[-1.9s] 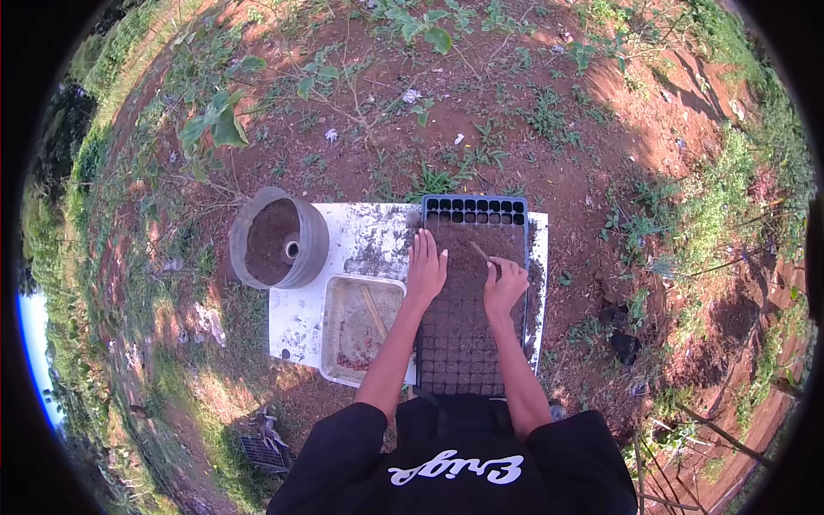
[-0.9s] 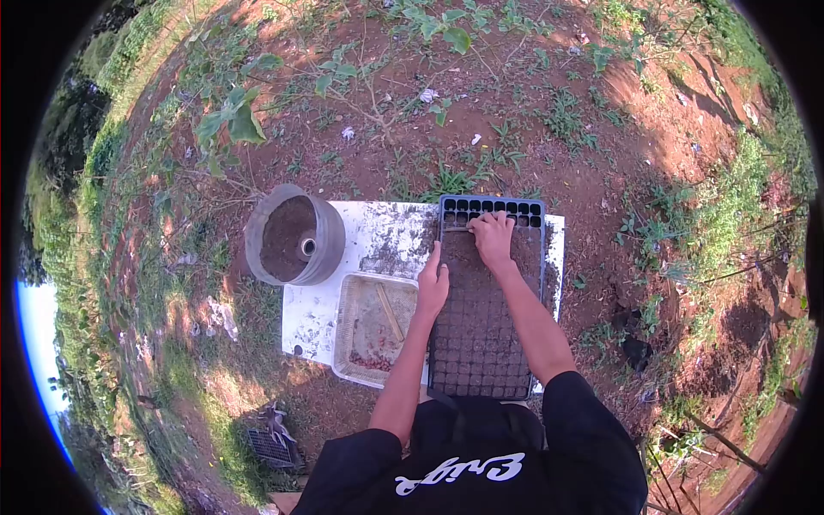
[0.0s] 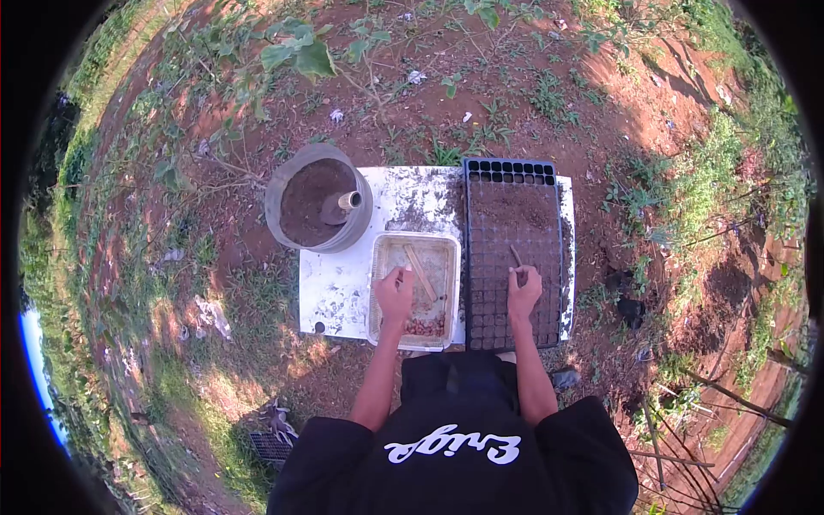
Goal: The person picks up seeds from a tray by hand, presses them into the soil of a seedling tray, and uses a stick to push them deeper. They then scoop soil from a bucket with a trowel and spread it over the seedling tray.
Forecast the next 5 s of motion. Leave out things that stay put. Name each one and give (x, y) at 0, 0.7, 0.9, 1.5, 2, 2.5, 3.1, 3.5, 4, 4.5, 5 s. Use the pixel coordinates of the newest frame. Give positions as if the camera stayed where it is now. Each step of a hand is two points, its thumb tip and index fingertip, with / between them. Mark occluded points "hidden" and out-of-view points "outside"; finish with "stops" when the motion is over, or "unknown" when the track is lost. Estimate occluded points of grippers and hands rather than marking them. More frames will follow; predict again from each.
small pale seed: hidden hidden hidden hidden (414, 289) (415, 295) (409, 297) (419, 294) (442, 285) (425, 285) (433, 280)
left hand: (408, 269)/(406, 275) (386, 288)/(380, 275) (386, 288)/(378, 275) (382, 288)/(375, 268) (409, 298)/(409, 283) (413, 301)/(412, 291) (408, 296)/(412, 298) (400, 296)/(402, 285) (403, 297)/(402, 292) (422, 286)/(421, 277) (414, 283)/(417, 271)
right hand: (513, 269)/(516, 265) (425, 299)/(423, 285) (429, 300)/(428, 289) (419, 290)/(419, 281) (419, 287)/(415, 286) (421, 292)/(415, 292) (411, 304)/(410, 297) (417, 298)/(418, 295) (437, 290)/(435, 287) (426, 292)/(426, 282) (436, 281)/(436, 274)

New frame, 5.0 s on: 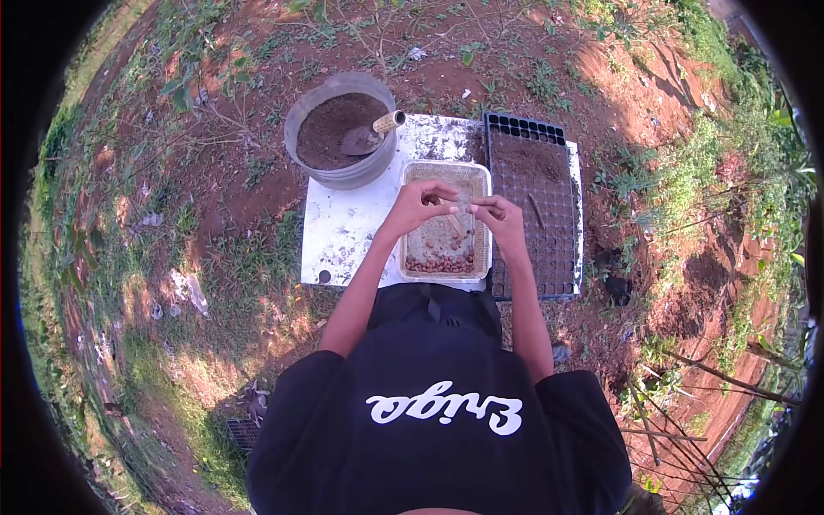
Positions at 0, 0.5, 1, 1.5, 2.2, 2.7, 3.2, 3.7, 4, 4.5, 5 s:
small brown stick: (537, 214) (537, 214) (537, 214) (537, 214) (537, 214) (537, 214) (537, 214) (538, 221) (536, 204) (522, 157) (510, 155)
small pale seed: (470, 209) (487, 216) (504, 177) (497, 129) (498, 125) hidden hidden hidden hidden hidden hidden
left hand: (455, 207)/(455, 197) (484, 216)/(481, 213) (501, 173)/(496, 174) (491, 148)/(484, 133) (491, 146)/(486, 138) unknown
right hand: (474, 208)/(472, 204) (490, 219)/(486, 217) (508, 179)/(507, 178) (497, 129)/(498, 128) (499, 127)/(498, 123) (496, 133)/(496, 124) (518, 143)/(520, 139) (538, 221)/(541, 214) (535, 204)/(539, 201) (522, 163)/(525, 159) (507, 160)/(511, 157)

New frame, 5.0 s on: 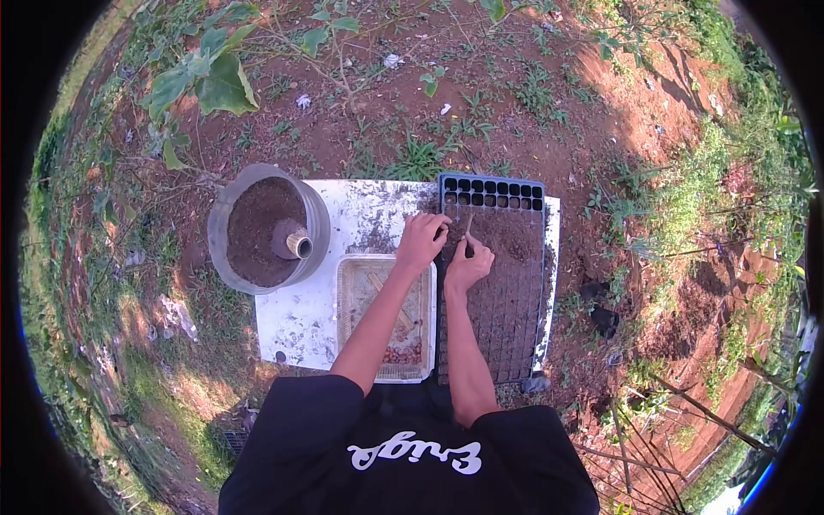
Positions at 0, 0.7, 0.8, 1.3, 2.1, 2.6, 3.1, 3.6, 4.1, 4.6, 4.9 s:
small brown stick: (469, 230) (459, 217) (459, 218) (458, 212) (455, 233) (455, 209) (458, 204) (498, 226) (468, 221) (461, 213) (456, 235)
right hand: (464, 238)/(469, 234) (458, 227)/(464, 222) (457, 227)/(463, 222) (457, 222)/(463, 215) (465, 237)/(463, 231) (467, 215)/(464, 208) (470, 208)/(466, 204) (498, 237)/(503, 232) (467, 233)/(471, 230) (464, 224)/(467, 219) (470, 237)/(465, 230)

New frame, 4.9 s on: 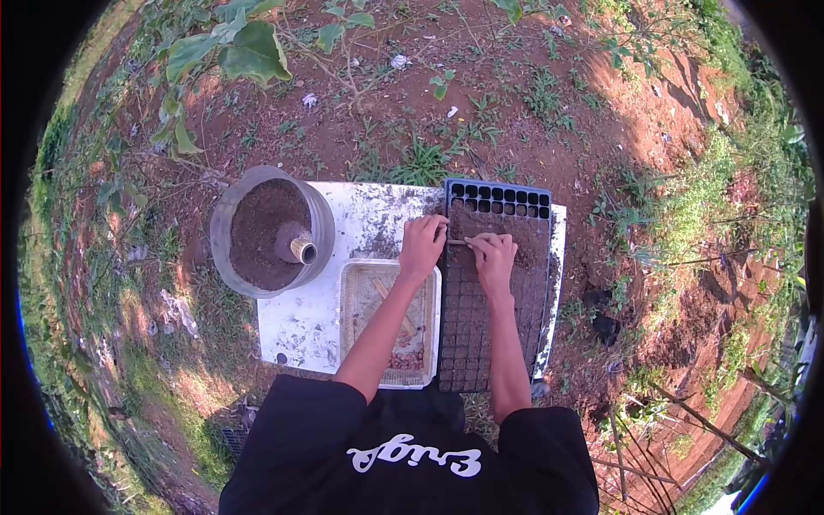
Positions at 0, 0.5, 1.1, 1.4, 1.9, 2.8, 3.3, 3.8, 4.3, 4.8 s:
small brown stick: (462, 243) (462, 215) (466, 196) (464, 200) (455, 220) (453, 267) (457, 245) (492, 286) (493, 292) (493, 292)
right hand: (475, 244)/(470, 238) (475, 219)/(470, 213) (477, 200)/(474, 195) (474, 205)/(472, 201) (465, 226)/(466, 220) (466, 275)/(461, 272) (462, 257)/(463, 253) (488, 299)/(491, 293) (406, 340)/(401, 331) (400, 343)/(400, 333)

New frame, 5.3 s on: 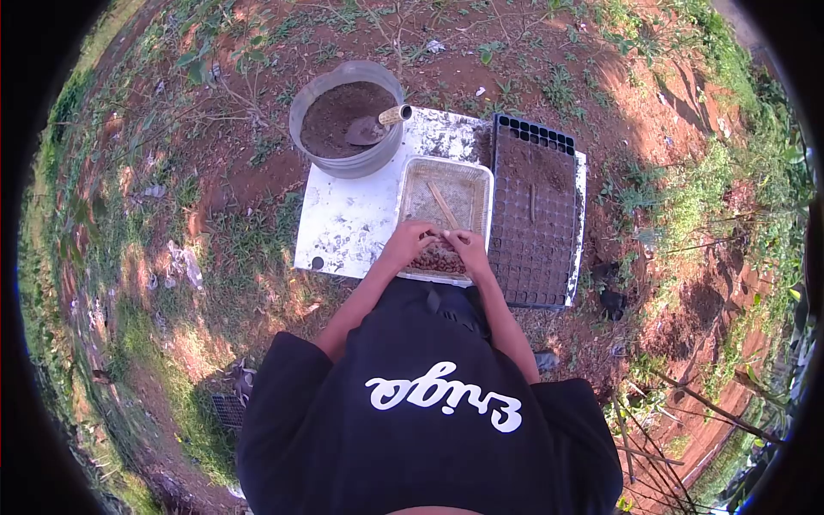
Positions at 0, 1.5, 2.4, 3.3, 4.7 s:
small pale seed: (440, 233) (444, 244) (441, 241) (453, 233) (482, 218)
left hand: (435, 242)/(437, 232) (440, 248)/(442, 234) (442, 244)/(442, 239) (450, 232)/(449, 231) (482, 213)/(478, 216)
right hand: (442, 238)/(442, 238) (444, 242)/(443, 241) (445, 243)/(442, 238) (456, 235)/(455, 233) (486, 222)/(487, 218)

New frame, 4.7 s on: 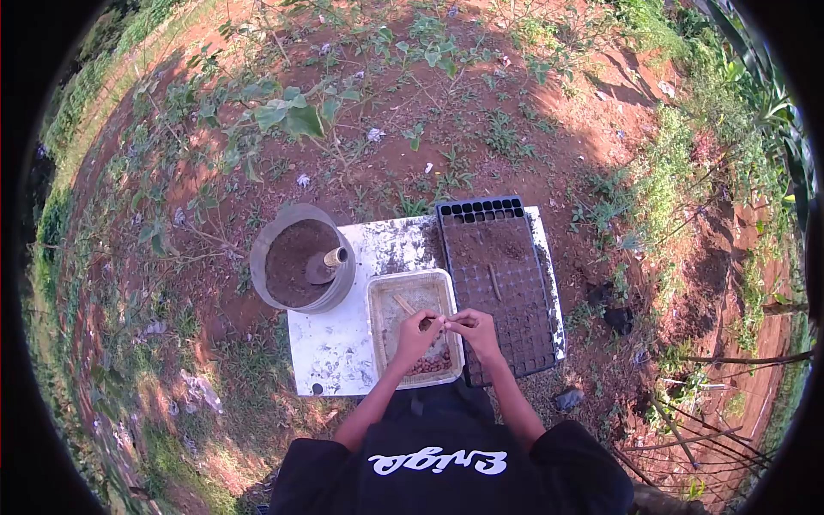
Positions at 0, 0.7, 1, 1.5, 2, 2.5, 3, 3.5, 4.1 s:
small brown stick: (494, 282) (494, 282) (494, 282) (494, 282) (494, 282) (494, 282) (495, 281) (467, 264) (467, 259)
small pale seed: (444, 322) (463, 220) (457, 217) hidden hidden hidden hidden hidden hidden
left hand: (442, 318)/(440, 320) (458, 243)/(440, 224) unknown
right hand: (448, 324)/(449, 320) (463, 220)/(464, 218) (458, 218)/(459, 217) (461, 218)/(460, 218) (461, 220)/(460, 212) (463, 219)/(461, 210) (495, 291)/(498, 282) (477, 268)/(472, 262) (480, 259)/(474, 253)

